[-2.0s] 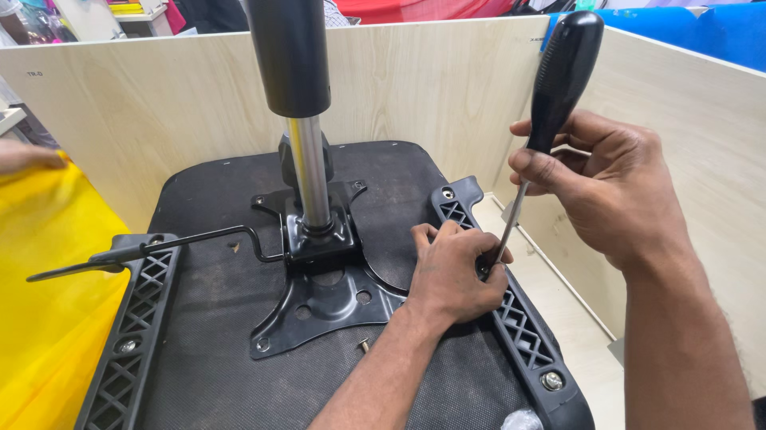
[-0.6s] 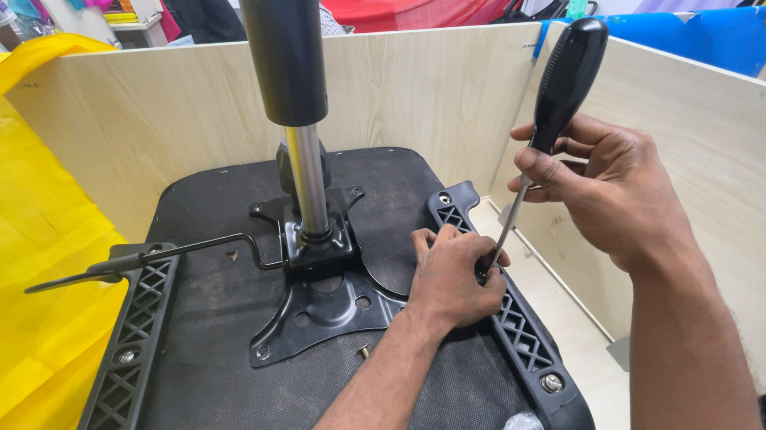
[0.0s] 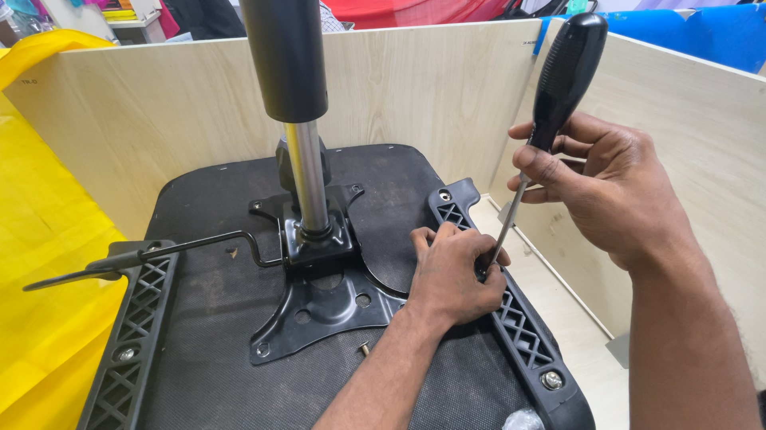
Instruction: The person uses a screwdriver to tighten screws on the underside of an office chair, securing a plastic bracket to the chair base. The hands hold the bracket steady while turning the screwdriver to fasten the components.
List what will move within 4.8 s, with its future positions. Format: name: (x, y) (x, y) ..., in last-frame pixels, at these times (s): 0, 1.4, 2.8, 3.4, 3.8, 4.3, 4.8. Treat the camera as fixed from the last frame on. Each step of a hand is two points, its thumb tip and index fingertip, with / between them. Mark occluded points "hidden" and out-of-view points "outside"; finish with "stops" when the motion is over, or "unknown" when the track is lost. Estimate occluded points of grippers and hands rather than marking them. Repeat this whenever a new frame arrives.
black-handled screwdriver: (543, 135) (522, 138) (535, 135) (526, 128) (547, 133) (543, 134) (553, 117)
left hand: (491, 278)/(501, 271) (500, 266)/(513, 261) (510, 267)/(506, 264) (507, 263)/(506, 256) (519, 269)/(499, 258) (522, 277)/(496, 268) (524, 275)/(500, 265)
right hand: (519, 157)/(518, 139) (504, 169)/(513, 143) (512, 158)/(523, 137) (512, 131)/(496, 121) (569, 93)/(536, 152) (556, 74)/(542, 79) (598, 71)/(541, 113)

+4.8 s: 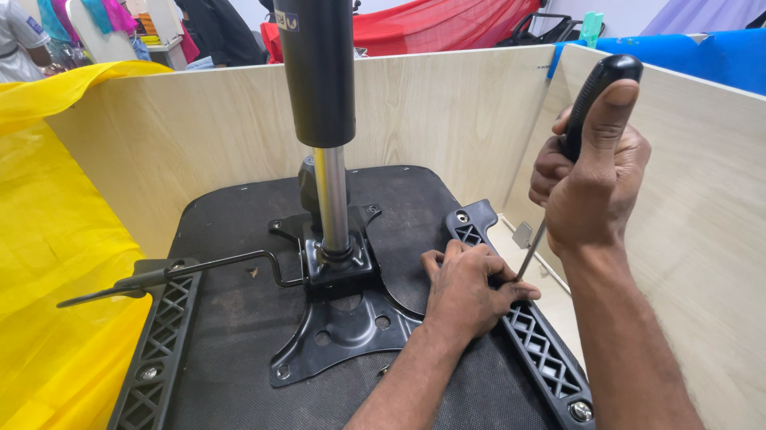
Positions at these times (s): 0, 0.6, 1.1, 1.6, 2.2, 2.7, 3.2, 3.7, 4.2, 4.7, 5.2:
black-handled screwdriver: (574, 146) (567, 135) (540, 151) (551, 150) (548, 150) (559, 146) (557, 148) (560, 158) (559, 151) (536, 163) (536, 168)
left hand: (543, 299)/(518, 288) (540, 295)/(512, 289) (526, 289)/(525, 282) (529, 295)/(517, 280) (540, 299)/(512, 291) (539, 295)/(516, 285) (537, 292)/(518, 289) (536, 289)/(516, 289) (538, 291)/(517, 287) (516, 264)/(524, 266) (492, 268)/(519, 272)
right hand: (620, 105)/(560, 141) (629, 88)/(554, 133) (592, 105)/(524, 120) (602, 90)/(578, 96) (620, 86)/(539, 145) (634, 94)/(546, 125) (643, 81)/(553, 159) (618, 88)/(553, 102) (647, 76)/(552, 138) (517, 134)/(527, 105) (513, 138)/(538, 102)

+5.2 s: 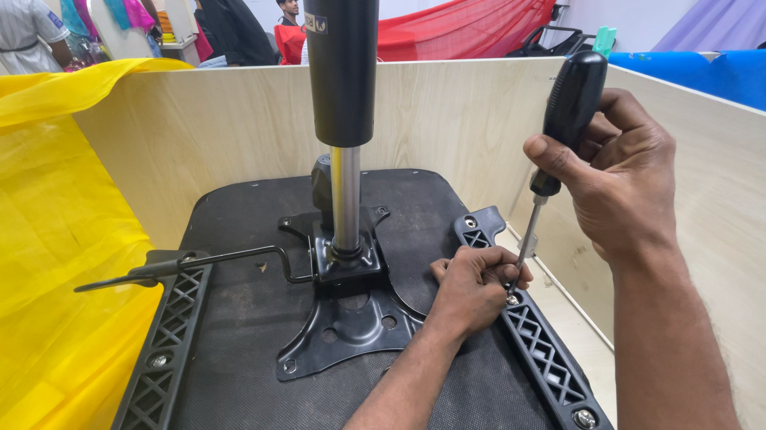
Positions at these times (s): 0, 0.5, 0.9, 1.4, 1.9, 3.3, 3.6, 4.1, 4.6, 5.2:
black-handled screwdriver: (549, 174) (544, 177) (545, 177) (551, 174) (546, 174) (539, 175) (550, 173) (552, 167) (545, 167) (528, 173)
left hand: (500, 274)/(527, 279) (499, 282)/(528, 291) (516, 280)/(530, 293) (522, 300)/(527, 297) (529, 296)/(532, 293) (532, 286)/(531, 291) (537, 291)/(533, 290) (538, 286)/(530, 281) (534, 299)/(531, 284) (534, 297)/(529, 291)
right hand: (528, 144)/(554, 110) (510, 153)/(551, 118) (518, 157)/(544, 132) (530, 163)/(545, 133) (515, 164)/(578, 60) (519, 201)/(527, 178) (542, 183)/(532, 173) (525, 188)/(528, 166) (526, 183)/(543, 165) (509, 194)/(520, 172)

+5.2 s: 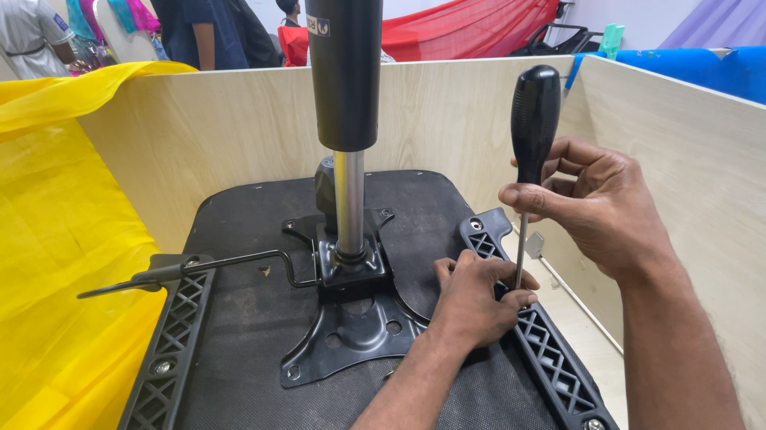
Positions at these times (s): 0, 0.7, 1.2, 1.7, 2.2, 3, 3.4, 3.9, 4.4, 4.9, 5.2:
black-handled screwdriver: (529, 176) (543, 175) (565, 158) (553, 166) (555, 168) (545, 179) (557, 172) (551, 174) (548, 169) (559, 172) (556, 172)
left hand: (537, 300)/(532, 294) (527, 296)/(529, 302) (513, 270)/(528, 257) (518, 291)/(532, 294) (525, 296)/(534, 298) (526, 295)/(526, 298) (537, 297)/(527, 296) (536, 297)/(522, 298) (532, 294)/(525, 293) (515, 290)/(528, 293) (517, 291)/(527, 293)
right hand: (511, 197)/(521, 175) (537, 189)/(530, 170) (544, 168)/(556, 153) (531, 178)/(544, 162) (531, 185)/(553, 181) (538, 204)/(540, 183) (546, 188)/(536, 175) (530, 195)/(538, 155) (534, 179)/(538, 168) (538, 185)/(549, 164) (536, 187)/(549, 165)

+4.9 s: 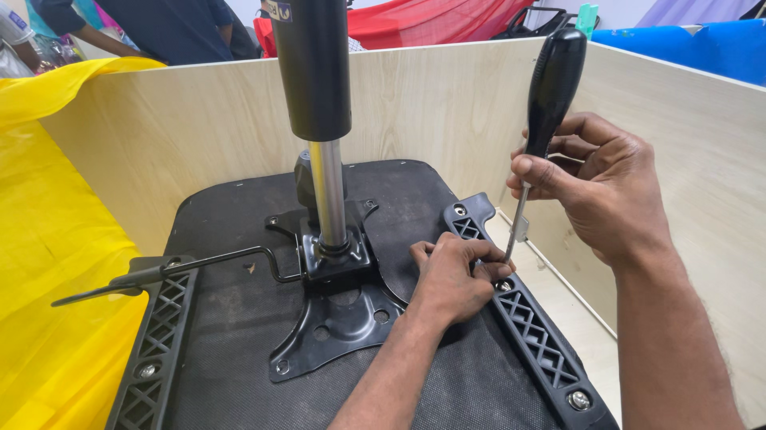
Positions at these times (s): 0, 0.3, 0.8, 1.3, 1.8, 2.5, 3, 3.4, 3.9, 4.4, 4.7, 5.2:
black-handled screwdriver: (536, 148) (533, 148) (529, 149) (563, 147) (540, 149) (539, 152) (440, 170) (508, 152) (528, 147) (527, 151) (567, 147) (567, 144)
left hand: (500, 268)/(512, 271) (502, 270)/(511, 271) (506, 274)/(508, 271) (518, 277)/(507, 275) (518, 283)/(502, 279) (528, 283)/(515, 279) (518, 285)/(494, 275) (520, 285)/(499, 271) (524, 285)/(509, 277) (527, 284)/(509, 279) (529, 284)/(504, 274) (530, 283)/(501, 279)
right hand: (517, 162)/(526, 141) (514, 165)/(526, 141) (508, 172)/(530, 158) (533, 156)/(537, 146) (529, 161)/(525, 139) (533, 163)/(524, 134) (486, 220)/(487, 157) (482, 169)/(522, 121) (517, 165)/(516, 138) (519, 179)/(518, 159) (547, 156)/(546, 125) (549, 159)/(546, 126)

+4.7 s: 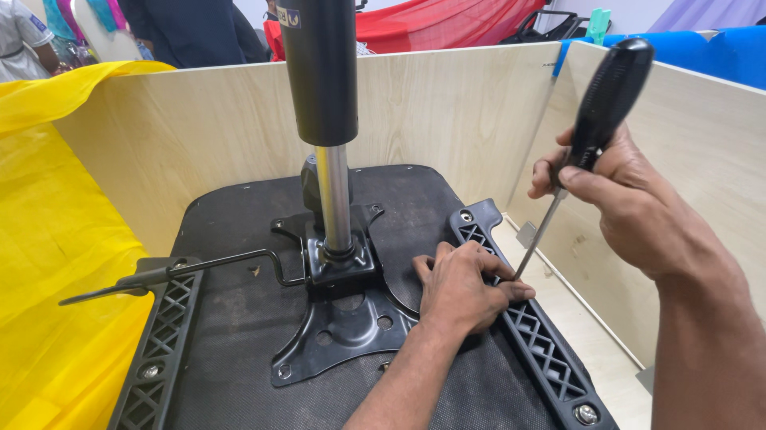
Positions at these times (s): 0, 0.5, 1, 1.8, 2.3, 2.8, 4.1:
black-handled screwdriver: (579, 159) (579, 155) (556, 160) (543, 161) (555, 159) (554, 147) (556, 163)
left hand: (538, 296)/(512, 285) (539, 295)/(509, 290) (532, 298)/(517, 285) (532, 303)/(521, 293) (532, 303)/(519, 294) (537, 286)/(519, 282) (522, 290)/(520, 285)
right hand: (558, 167)/(558, 135) (560, 170)/(558, 137) (530, 181)/(539, 149) (537, 181)/(597, 56) (526, 185)/(547, 147) (548, 156)/(534, 136) (528, 193)/(545, 151)

